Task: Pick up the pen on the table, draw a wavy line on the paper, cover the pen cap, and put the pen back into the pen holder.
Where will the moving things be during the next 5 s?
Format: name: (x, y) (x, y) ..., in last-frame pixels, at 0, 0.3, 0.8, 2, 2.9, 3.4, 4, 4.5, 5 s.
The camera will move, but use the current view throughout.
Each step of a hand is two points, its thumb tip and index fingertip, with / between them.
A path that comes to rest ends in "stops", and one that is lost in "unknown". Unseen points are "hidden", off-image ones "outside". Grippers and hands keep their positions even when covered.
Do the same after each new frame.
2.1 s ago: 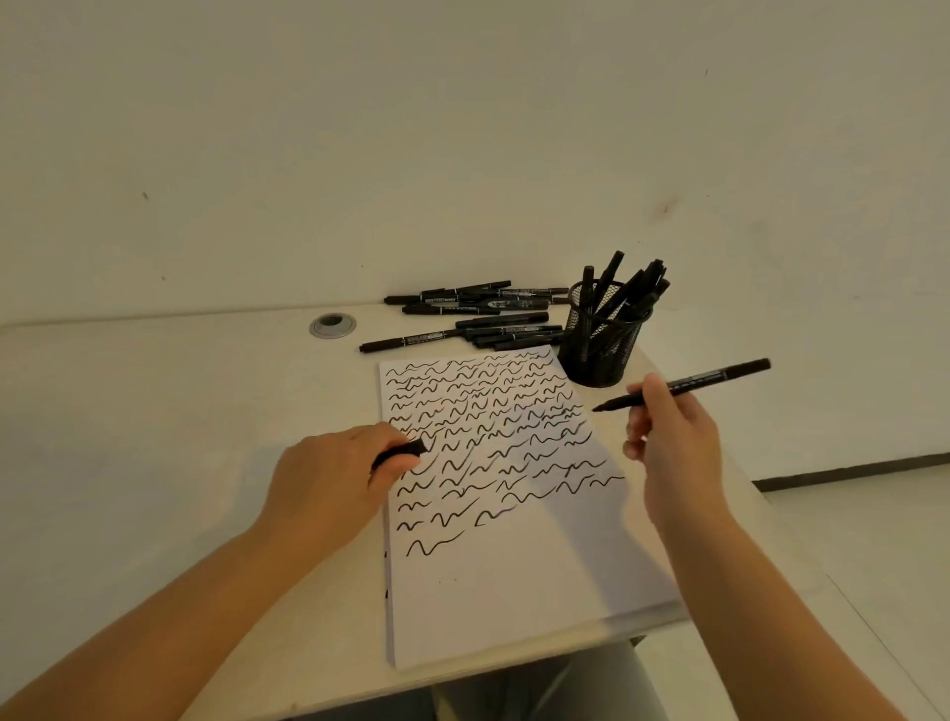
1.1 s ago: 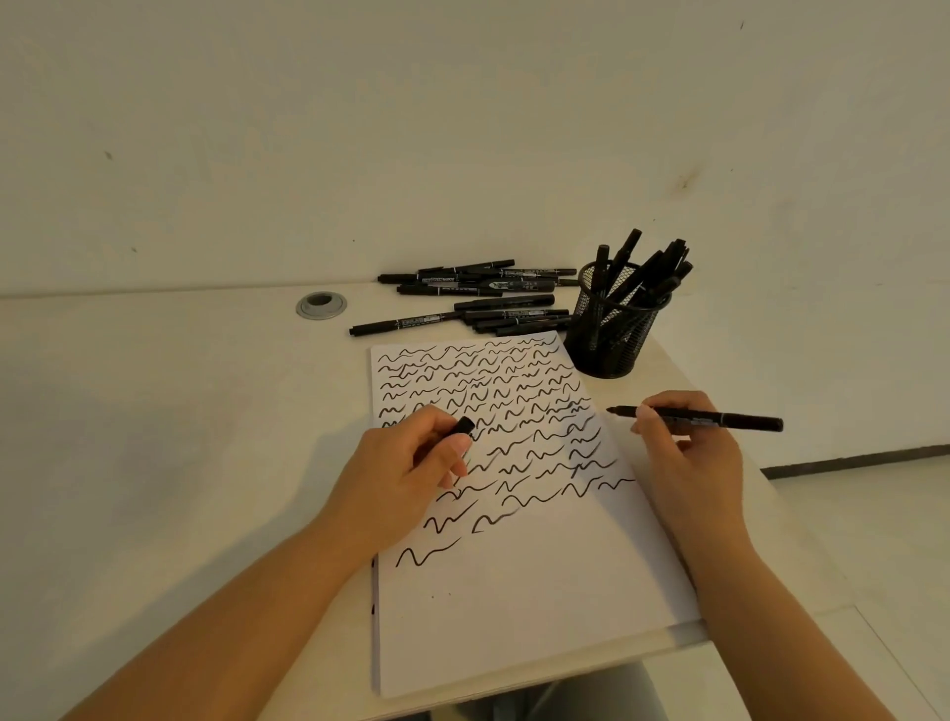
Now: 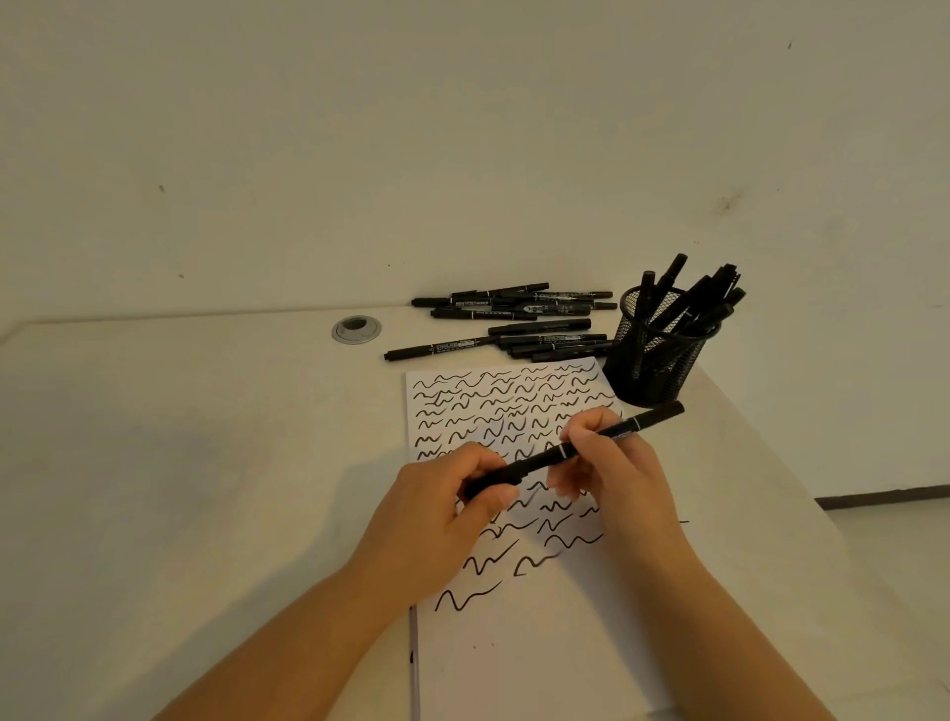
slim black marker pen: (588, 444) (567, 449) (567, 450) (602, 332) (678, 282) hidden hidden hidden hidden
thick black marker pen: (539, 327) (539, 327) (539, 327) (539, 327) (545, 325) (542, 323) (587, 313) (554, 528) (536, 564)
left hand: (517, 487)/(521, 485) (520, 483)/(520, 493) (506, 480)/(515, 519) (575, 342)/(572, 342) (523, 325)/(517, 309) (524, 324)/(521, 315) (539, 341)/(560, 324) (505, 546)/(488, 528) (474, 610)/(441, 585)
right hand: (567, 427)/(562, 445) (531, 443)/(528, 460) (524, 458)/(521, 470) (593, 344)/(589, 325) (663, 309)/(677, 243) (651, 316)/(656, 261) (580, 374)/(584, 361) (511, 485)/(497, 529) (501, 528)/(484, 574)

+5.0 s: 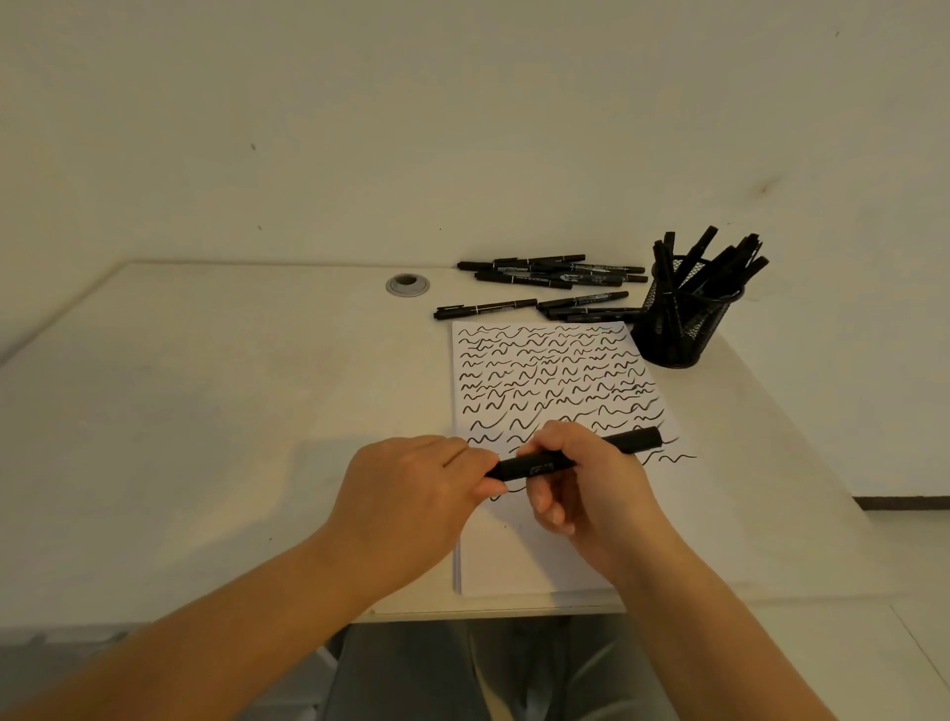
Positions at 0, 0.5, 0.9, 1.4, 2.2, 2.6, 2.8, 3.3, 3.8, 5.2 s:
thick black marker pen: (564, 458) (708, 417) (565, 447) (544, 476) (591, 394) (577, 404) (560, 414) (574, 430) (580, 433) (721, 222)
short black marker cap: (481, 474) (437, 472) (464, 405) (472, 412) (476, 419) (484, 431) (480, 439) (486, 444) (499, 456) hidden
left hand: (512, 486)/(482, 476) (436, 467)/(440, 509) (463, 405)/(481, 430) (474, 413)/(486, 429) (483, 424)/(490, 434) (495, 440)/(500, 447) (500, 448)/(498, 454) (505, 438)/(505, 454) (510, 452)/(523, 490) (551, 293)/(546, 313)
right hand: (535, 435)/(521, 464) (640, 398)/(650, 422) (519, 437)/(515, 461) (491, 471)/(511, 486) (570, 361)/(557, 387) (551, 386)/(543, 409) (531, 405)/(525, 425) (534, 414)/(524, 445) (531, 425)/(514, 455) (696, 224)/(699, 204)

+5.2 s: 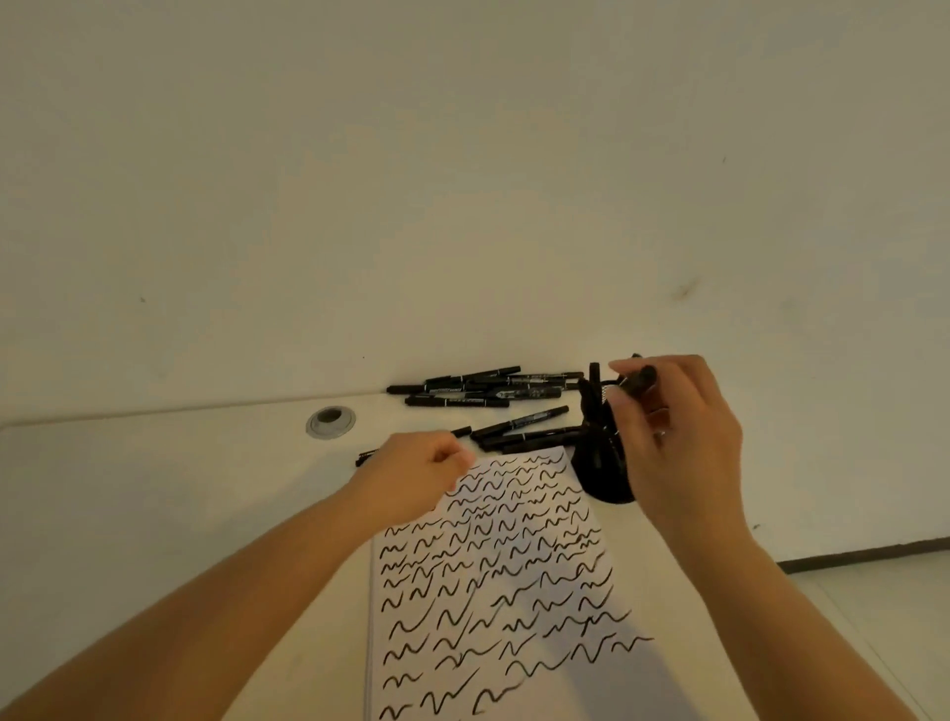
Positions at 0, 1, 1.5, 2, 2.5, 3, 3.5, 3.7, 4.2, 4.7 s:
thick black marker pen: (522, 392) (522, 392) (521, 391) (495, 378) (535, 646) outside outside outside outside (565, 689)
short black marker cap: hidden hidden hidden hidden (436, 655) outside (380, 709) (362, 689) (323, 642) (395, 603)
left hand: (475, 445)/(472, 468) (494, 394)/(488, 380) (492, 391)/(487, 383) (458, 404)/(461, 399) (471, 676)/(469, 641) outside outside outside (315, 642)/(333, 684) (397, 601)/(407, 628)
right hand: (610, 388)/(610, 365) (612, 402)/(608, 374) (607, 409)/(609, 372) (544, 466)/(531, 463) (490, 601)/(480, 652) (483, 688)/outside outside outside (500, 706)/outside (503, 672)/(509, 704)

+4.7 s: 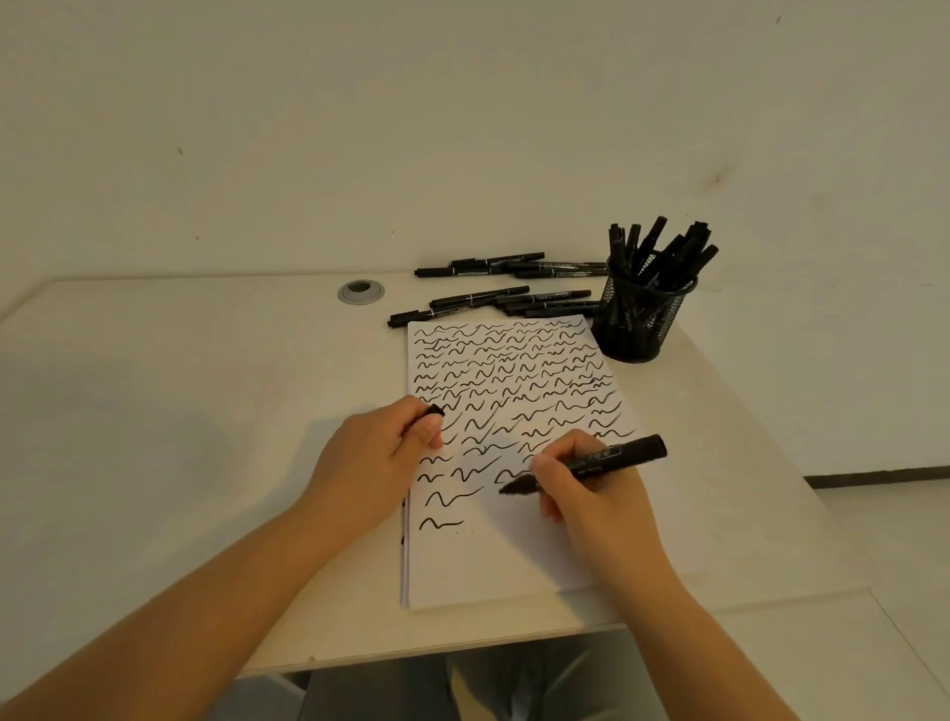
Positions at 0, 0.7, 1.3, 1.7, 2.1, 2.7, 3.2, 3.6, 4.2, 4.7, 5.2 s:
thick black marker pen: (583, 465) (649, 470) (548, 375) (528, 398) (515, 421) (546, 422) (558, 436) (564, 441) (470, 383) (543, 300) (705, 181)
short black marker cap: (432, 412) (428, 416) (433, 421) (440, 429) (434, 446) (461, 450) (470, 460) (440, 439) (401, 413) hidden hidden
slim black marker pen: (456, 271) (456, 271) (456, 271) (456, 271) (456, 271) (456, 271) (456, 271) (456, 271) hidden hidden (471, 258)
left hand: (434, 410)/(442, 434) (430, 414)/(440, 437) (447, 430)/(447, 429) (457, 439)/(460, 433) (466, 446)/(468, 447) (478, 437)/(476, 462) (485, 451)/(483, 491) (480, 456)/(488, 493) (438, 399)/(450, 410) (535, 292)/(530, 279) (470, 264)/(464, 256)
right hand: (528, 459)/(535, 476) (582, 452)/(597, 469) (538, 349)/(518, 369) (516, 376)/(494, 400) (500, 408)/(484, 427) (508, 411)/(489, 441) (503, 425)/(488, 454) (498, 427)/(483, 456) (526, 352)/(519, 346) (543, 321)/(548, 308) (692, 171)/(747, 88)

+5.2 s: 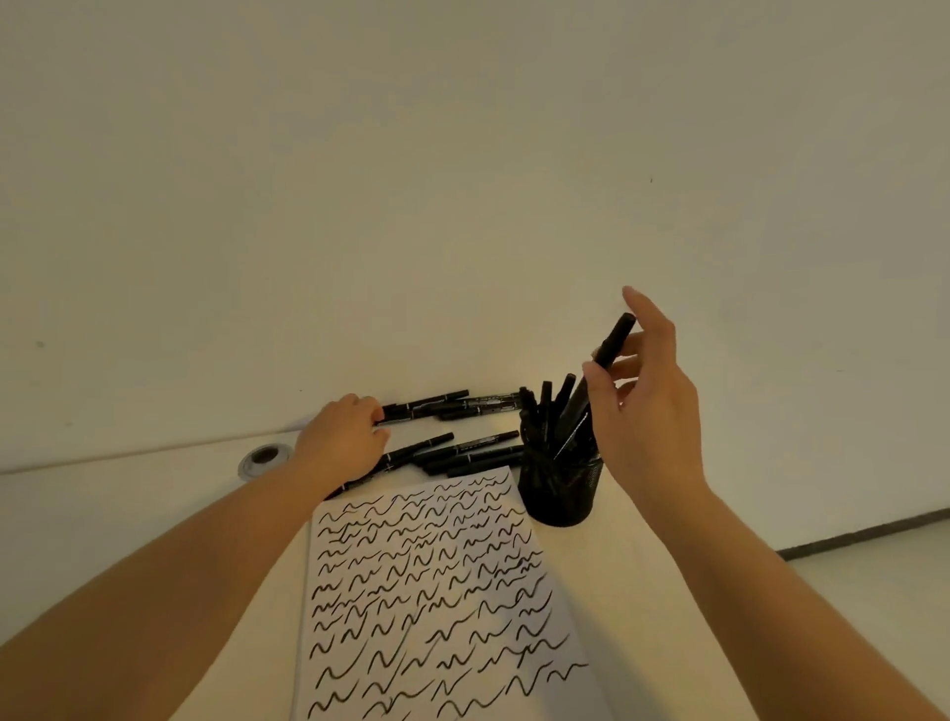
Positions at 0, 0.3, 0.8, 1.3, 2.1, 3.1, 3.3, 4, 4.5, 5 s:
thick black marker pen: (600, 364) (577, 388) (559, 419) hidden hidden hidden hidden hidden hidden hidden
slim black marker pen: (386, 416) (379, 417) (370, 425) (436, 461) outside outside outside (527, 616) (500, 624) (481, 637)
long black pen cap: hidden hidden hidden hidden outside (384, 664) (386, 671) (385, 672) (386, 678) (385, 686)
left hand: (387, 422)/(382, 409) (375, 427)/(372, 406) (358, 423)/(354, 418) (393, 483)/(401, 471) outside (399, 657)/(407, 693) (399, 665)/(409, 696) (403, 669)/(407, 688) (408, 676)/(411, 694) (409, 683)/(414, 703)
right hand: (585, 356)/(620, 287) (561, 389)/(575, 333) (546, 415)/(543, 393) (437, 509)/(444, 493) (435, 685)/outside (490, 696)/outside (495, 691)/outside (507, 562)/(497, 582) (508, 566)/(479, 600) (486, 585)/(460, 624)

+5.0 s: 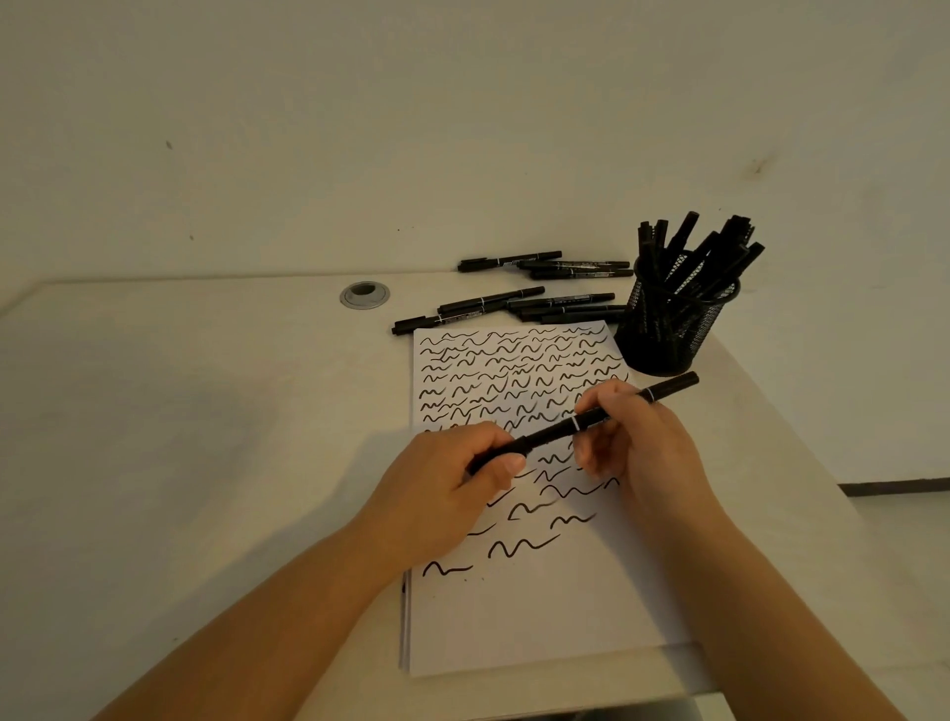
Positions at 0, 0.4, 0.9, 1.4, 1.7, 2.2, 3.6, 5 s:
slim black marker pen: (603, 412) (575, 420) (581, 422) (550, 404) (602, 332) (763, 221) hidden hidden
long black pen cap: (499, 453) (502, 442) (516, 447) (500, 418) hidden hidden hidden hidden
thick black marker pen: (561, 302) (561, 302) (561, 302) (561, 302) (561, 302) (561, 302) (546, 289) (641, 498)
left hand: (521, 453)/(525, 470) (513, 441)/(525, 466) (513, 439)/(528, 484) (522, 413)/(529, 426) (554, 321)/(569, 330) (562, 310)/(557, 298) (513, 293)/(510, 287) (584, 544)/(565, 552)
right hand: (595, 391)/(572, 414) (560, 409)/(550, 426) (553, 420)/(539, 430) (537, 410)/(528, 393) (603, 342)/(599, 323) (746, 224)/(802, 159) (715, 284)/(733, 244) (572, 478)/(608, 527)

